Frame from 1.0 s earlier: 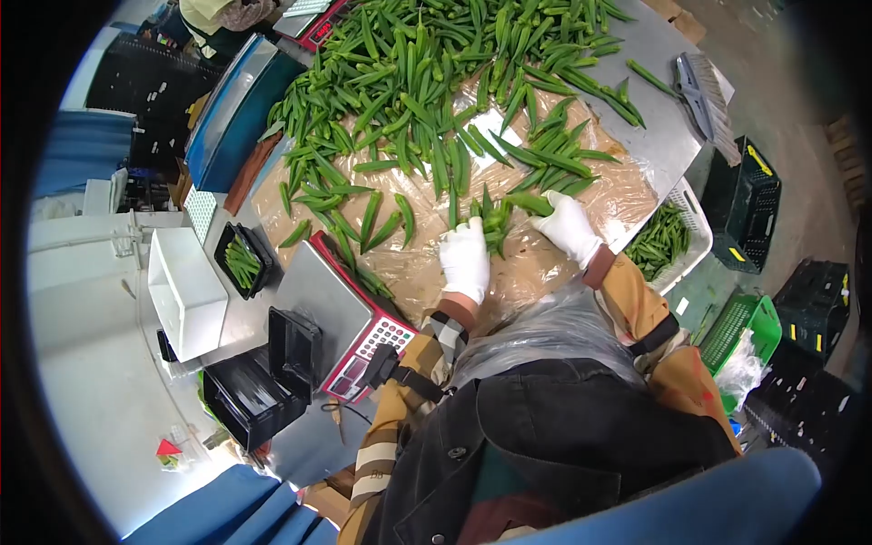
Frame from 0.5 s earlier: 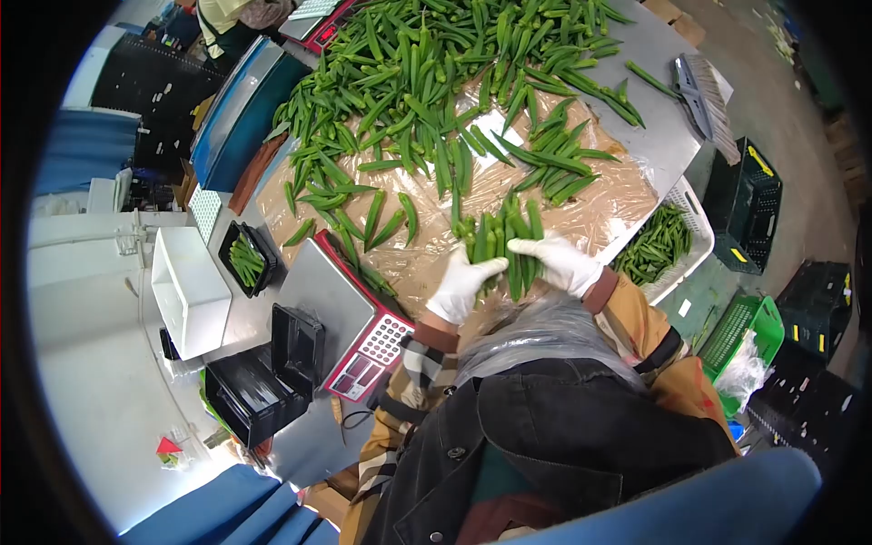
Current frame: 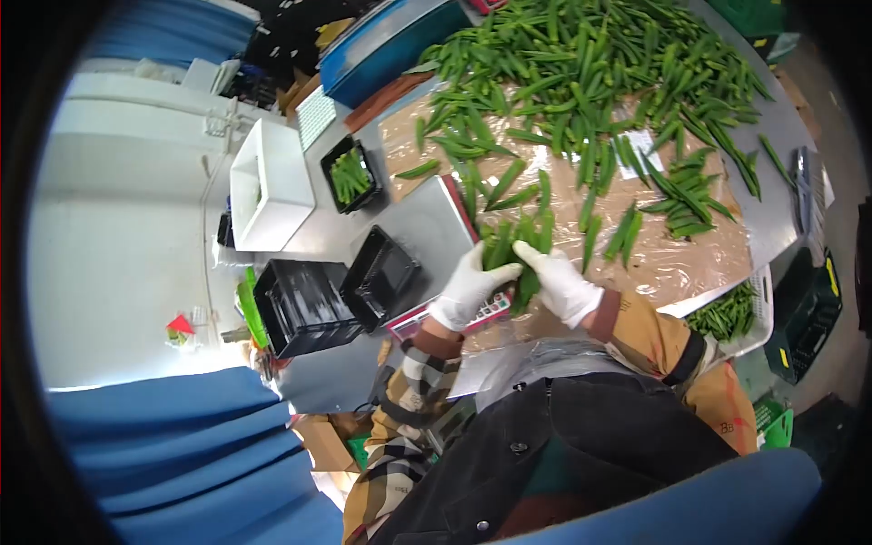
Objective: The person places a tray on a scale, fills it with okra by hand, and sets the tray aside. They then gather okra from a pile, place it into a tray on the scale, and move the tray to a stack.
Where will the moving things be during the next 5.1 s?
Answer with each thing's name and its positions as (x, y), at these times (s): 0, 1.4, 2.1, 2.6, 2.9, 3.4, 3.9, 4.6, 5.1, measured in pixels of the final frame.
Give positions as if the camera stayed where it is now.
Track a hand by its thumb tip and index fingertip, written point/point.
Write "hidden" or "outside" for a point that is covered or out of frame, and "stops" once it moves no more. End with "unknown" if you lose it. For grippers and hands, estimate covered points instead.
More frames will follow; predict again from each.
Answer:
black plastic tray: (380, 275) (380, 275) (418, 251) (430, 254) (432, 255) (438, 253) (438, 253) (359, 182) (351, 179)
large bunch of okra: (518, 248) (421, 239) (430, 239) (439, 242) (435, 243) (433, 253) (433, 253) (358, 183) (347, 180)
small handful of okra: (624, 234) (624, 234) (626, 224) (610, 214) (466, 237) (449, 241) (449, 241) hidden hidden
single okra pod: hidden hidden hidden hidden hidden (586, 239) (586, 239) (586, 239) (603, 247)
left hand: (517, 270)/(514, 248) (349, 341)/(347, 333) (429, 298)/(426, 289) (431, 308)/(426, 294) (431, 308)/(423, 293) (353, 324)/(348, 317) (413, 290)/(410, 279) (351, 204)/(352, 204) (285, 276)/(269, 269)
right hand: (517, 245)/(506, 245) (639, 248)/(632, 245) (612, 246)/(635, 239) (594, 237)/(600, 225) (464, 259)/(469, 243) (608, 256)/(598, 258) (597, 262)/(587, 265) (610, 252)/(602, 257) (608, 256)/(581, 252)

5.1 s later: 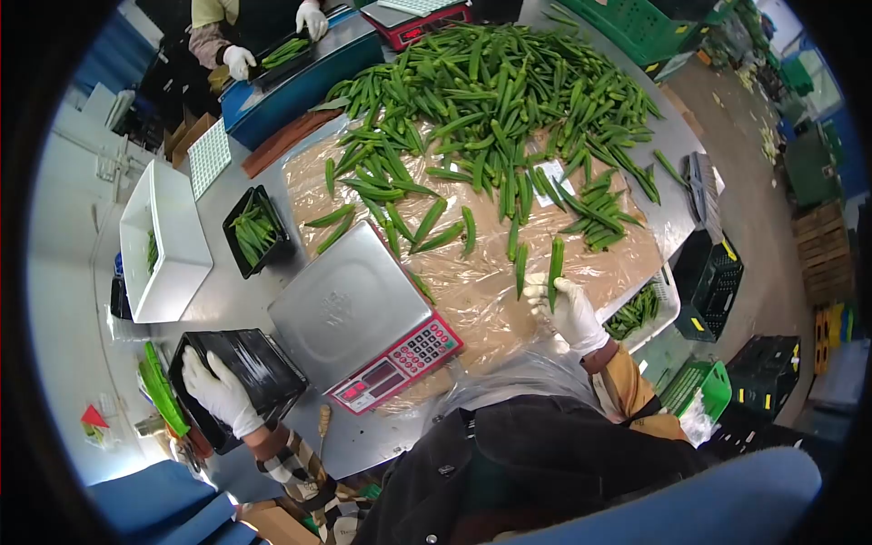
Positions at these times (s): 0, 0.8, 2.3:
black plastic tray: (208, 388) (335, 325) (380, 285)
single okra pod: (555, 270) (609, 283) (657, 235)
left hand: (210, 353)/(189, 347) (341, 365)/(337, 352) (529, 203)/(524, 188)
right hand: (558, 277)/(530, 278) (593, 277)/(586, 275) (656, 248)/(649, 235)

